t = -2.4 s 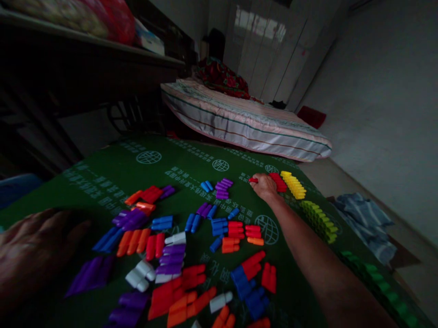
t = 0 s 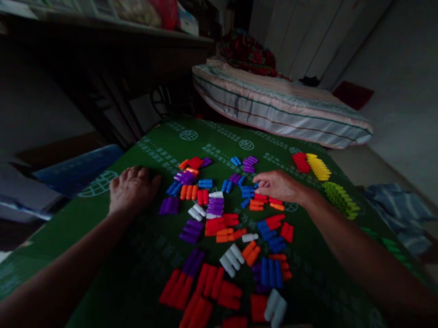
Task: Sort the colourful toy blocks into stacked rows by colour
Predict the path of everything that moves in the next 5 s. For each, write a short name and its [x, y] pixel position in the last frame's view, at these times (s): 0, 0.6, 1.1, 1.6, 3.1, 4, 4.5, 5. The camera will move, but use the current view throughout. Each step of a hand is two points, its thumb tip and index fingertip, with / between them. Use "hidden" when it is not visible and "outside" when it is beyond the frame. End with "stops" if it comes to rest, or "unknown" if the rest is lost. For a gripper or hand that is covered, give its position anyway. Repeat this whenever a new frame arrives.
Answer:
red toy block: [195, 163] [195, 163] [195, 163] [192, 164] [304, 162] [298, 165] [299, 165] [303, 164]
right hand: [256, 192]/[251, 186] [244, 207]/[240, 200] [217, 170]/[214, 164] [192, 169]/[187, 169] [302, 163]/[305, 155] [298, 162]/[301, 154] [298, 160]/[303, 153] [296, 169]/[296, 165]

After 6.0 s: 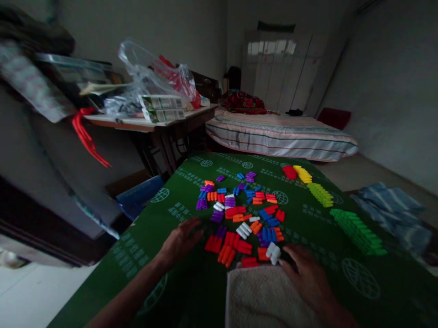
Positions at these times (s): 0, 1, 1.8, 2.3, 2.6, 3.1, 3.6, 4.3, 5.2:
white toy block: [273, 252] [273, 252] [273, 252] [273, 252] [273, 254] [260, 241] hidden hidden hidden
white three-peg toy block: [244, 231] [244, 231] [244, 231] [244, 231] [244, 231] [240, 227] [237, 225] stops
left hand: [201, 230]/[200, 223] [218, 278]/[217, 261] [216, 279]/[220, 267] [214, 277]/[219, 253] [223, 273]/[227, 255] [228, 277]/[229, 258] [233, 276]/[233, 259] [212, 243]/[213, 233] [191, 206]/[188, 201]
right hand: [284, 259]/[280, 250] [287, 258]/[282, 253] [286, 259]/[282, 253] [286, 261]/[282, 254] [284, 256]/[279, 242] [265, 234]/[258, 223] [256, 234]/[250, 224] [256, 226]/[253, 220] [238, 209]/[236, 208]

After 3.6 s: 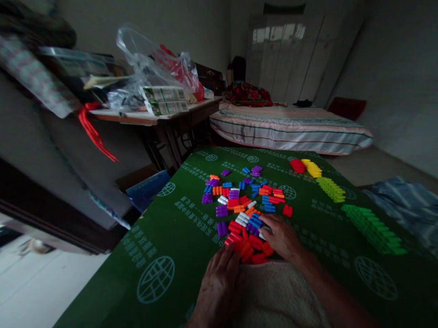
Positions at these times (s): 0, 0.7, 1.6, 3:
left hand: [239, 270]/[239, 252] [217, 237]/[219, 226] [196, 199]/[193, 195] [196, 198]/[192, 194]
right hand: [262, 228]/[256, 218] [261, 220]/[258, 214] [243, 203]/[241, 202] [227, 207]/[230, 207]

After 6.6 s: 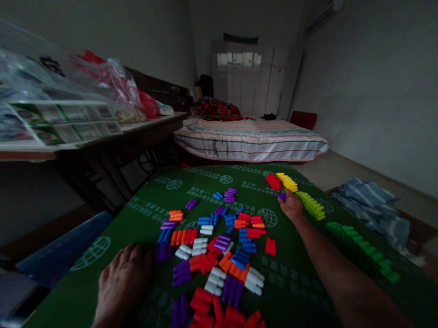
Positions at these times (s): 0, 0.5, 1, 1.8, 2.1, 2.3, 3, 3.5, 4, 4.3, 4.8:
purple toy block: [229, 200] [229, 200] [229, 200] [237, 203] [249, 197] [276, 201] [288, 213] [289, 204] stops
right hand: [280, 198]/[285, 190] [280, 198]/[287, 190] [257, 197]/[255, 189] [238, 206]/[237, 206] [248, 200]/[248, 195] [274, 204]/[274, 202] [285, 216]/[286, 210] [287, 206]/[291, 208] [286, 202]/[290, 202] [284, 206]/[288, 203] outside

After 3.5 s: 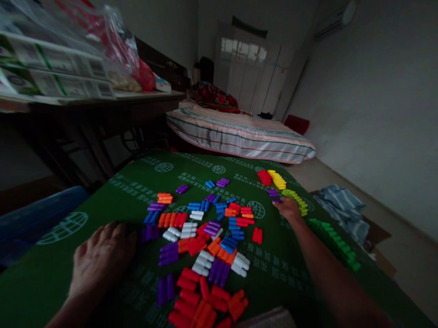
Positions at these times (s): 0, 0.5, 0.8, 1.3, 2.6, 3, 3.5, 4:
purple three-peg toy block: [166, 289] [166, 289] [166, 289] hidden [282, 210] [280, 203] [282, 203] [280, 208]
right hand: [274, 202]/[277, 204] [273, 198]/[276, 199] [271, 201]/[275, 199] [160, 317]/[159, 312] [279, 210]/[283, 201] [277, 204]/[286, 194] [277, 204]/[286, 194] [224, 249]/[216, 247]

